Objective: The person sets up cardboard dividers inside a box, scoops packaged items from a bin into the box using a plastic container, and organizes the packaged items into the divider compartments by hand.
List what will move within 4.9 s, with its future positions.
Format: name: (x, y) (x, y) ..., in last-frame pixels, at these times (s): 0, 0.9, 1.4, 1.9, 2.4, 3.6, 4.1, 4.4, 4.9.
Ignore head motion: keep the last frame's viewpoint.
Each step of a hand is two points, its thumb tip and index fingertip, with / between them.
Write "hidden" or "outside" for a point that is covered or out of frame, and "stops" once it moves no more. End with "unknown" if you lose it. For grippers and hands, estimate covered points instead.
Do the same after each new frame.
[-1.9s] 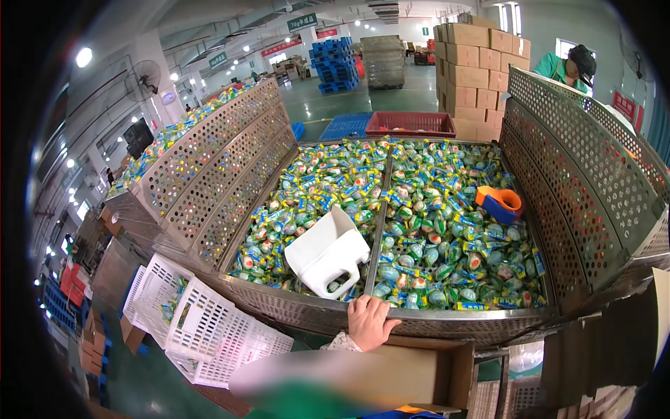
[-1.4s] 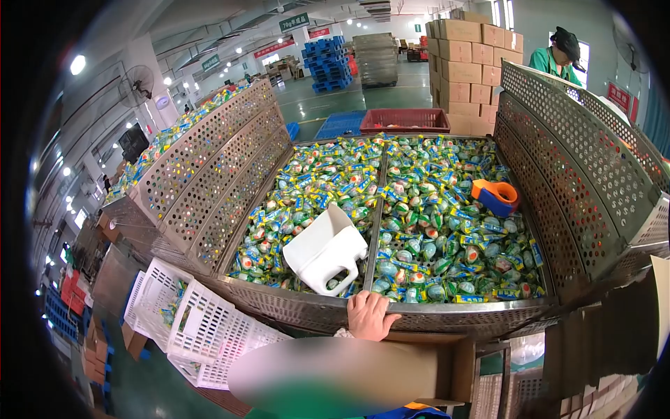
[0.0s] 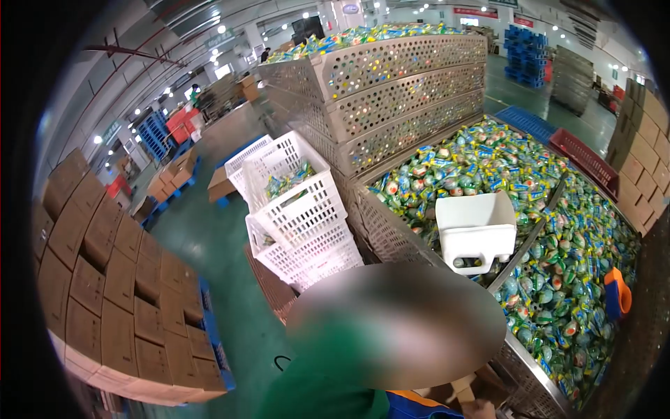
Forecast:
cardboard grid divider: (464, 391) hidden hidden hidden (438, 360) (441, 369) (439, 370) (443, 367) (438, 371)
left hand: (438, 358)/(438, 356) (436, 348)/(440, 340) (450, 358)/(458, 350) (451, 366)/(458, 354) (429, 377)/(433, 375) (438, 348)/(449, 341) (438, 344)/(445, 341) (437, 364)/(453, 347) (434, 365)/(446, 352)
right hand: (468, 405)/(471, 407) (463, 381)/(467, 381) (452, 384)/(469, 370) (446, 386)/(460, 370) (454, 386)/(463, 376) (454, 390)/(456, 387) (432, 392)/(432, 388) (446, 379)/(460, 367) (444, 379)/(459, 367)

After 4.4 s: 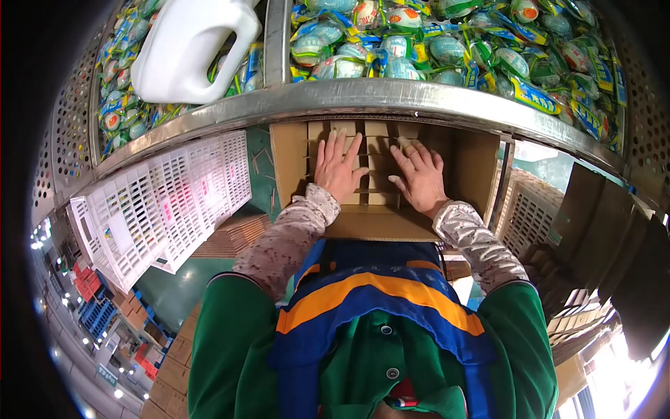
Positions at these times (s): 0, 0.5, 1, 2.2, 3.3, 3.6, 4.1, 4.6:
white plastic jug scoop: (195, 48) (195, 48) (195, 48) hidden outside outside (266, 9) (261, 13)
cardboard grid divider: (375, 164) (377, 165) (361, 171) (343, 174) stops
left hand: (365, 169)/(359, 135) (365, 166)/(361, 140) (286, 178)/(284, 146) (291, 16)/outside (224, 96)/(255, 73) (144, 77)/(145, 70) (133, 80)/(111, 75) (126, 88)/(111, 73)

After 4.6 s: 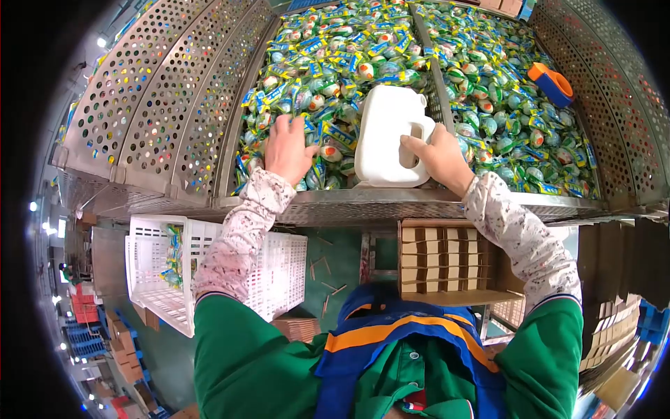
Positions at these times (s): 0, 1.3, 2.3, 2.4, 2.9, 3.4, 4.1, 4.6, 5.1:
white plastic jug scoop: (393, 137) (391, 137) (399, 139) (402, 136) (397, 138) (401, 138) (394, 134) (386, 147) (378, 141)
bunch of green-wrapped eggs: hidden hidden hidden hidden hidden hidden (349, 154) (340, 157) (330, 140)
left hand: (315, 147)/(302, 124) (190, 222)/(174, 208) (321, 126)/(299, 109) (320, 130)/(297, 108) (324, 89)/(301, 65) (323, 135)/(316, 108) (317, 158)/(303, 138) (337, 142)/(323, 128) (319, 131)/(314, 115)
right hand: (404, 140)/(424, 142) (407, 141)/(427, 144) (415, 156)/(412, 153) (420, 147)/(416, 144) (406, 148)/(407, 144) (426, 163)/(421, 155) (412, 150)/(406, 143) (401, 166)/(398, 165) (398, 157)/(394, 152)

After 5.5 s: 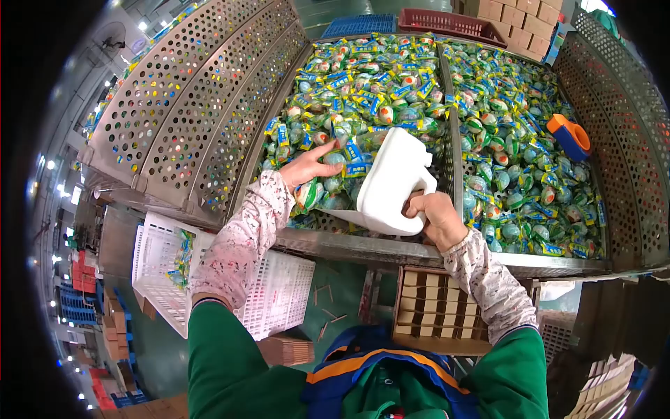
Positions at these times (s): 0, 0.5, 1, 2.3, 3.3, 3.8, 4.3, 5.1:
white plastic jug scoop: (393, 184) (390, 190) (396, 183) (390, 189) (489, 239) (486, 332) (509, 323) (414, 164)
bunch of green-wrapped eggs: (343, 178) (345, 181) (343, 176) (349, 183) (487, 233) (476, 329) (459, 314) (438, 310)
left hand: (343, 167)/(337, 145) (352, 167)/(345, 157) (352, 150)/(346, 141) (354, 161)/(355, 162) (480, 247)/(477, 205) (469, 325)/(467, 299) (439, 329)/(443, 306) (427, 245)/(433, 233)
right hand: (409, 207)/(406, 202) (408, 204)/(404, 197) (407, 203)/(403, 198) (420, 166)/(402, 173) (546, 267)/(516, 261) (528, 341)/(510, 347) (523, 338)/(529, 313) (407, 147)/(438, 164)

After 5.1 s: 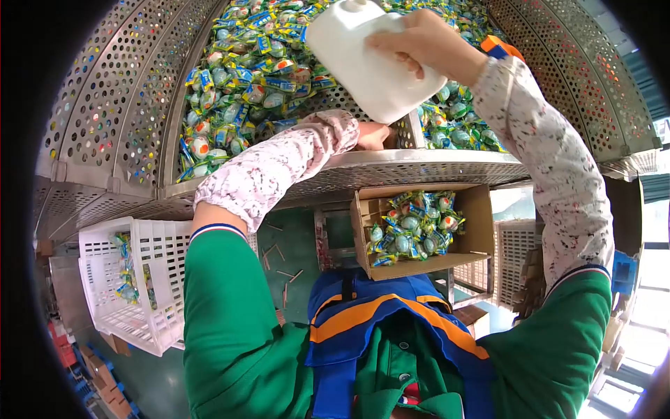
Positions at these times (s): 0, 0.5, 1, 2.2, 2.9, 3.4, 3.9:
white plastic jug scoop: (375, 60) (360, 73) (370, 96) (339, 117) (293, 118) (302, 113) (307, 111)
left hand: (383, 159)/(383, 148) (308, 147)/(314, 134) (236, 81)/(222, 62) (273, 108)/(258, 77) (239, 126)/(218, 99) (255, 133)/(240, 108) (337, 165)/(338, 157)
right hand: (368, 42)/(400, 58) (349, 48)/(374, 64) (388, 75)/(391, 93) (356, 108)/(366, 80) (306, 131)/(256, 99) (320, 136)/(298, 111) (442, 244)/(449, 239)

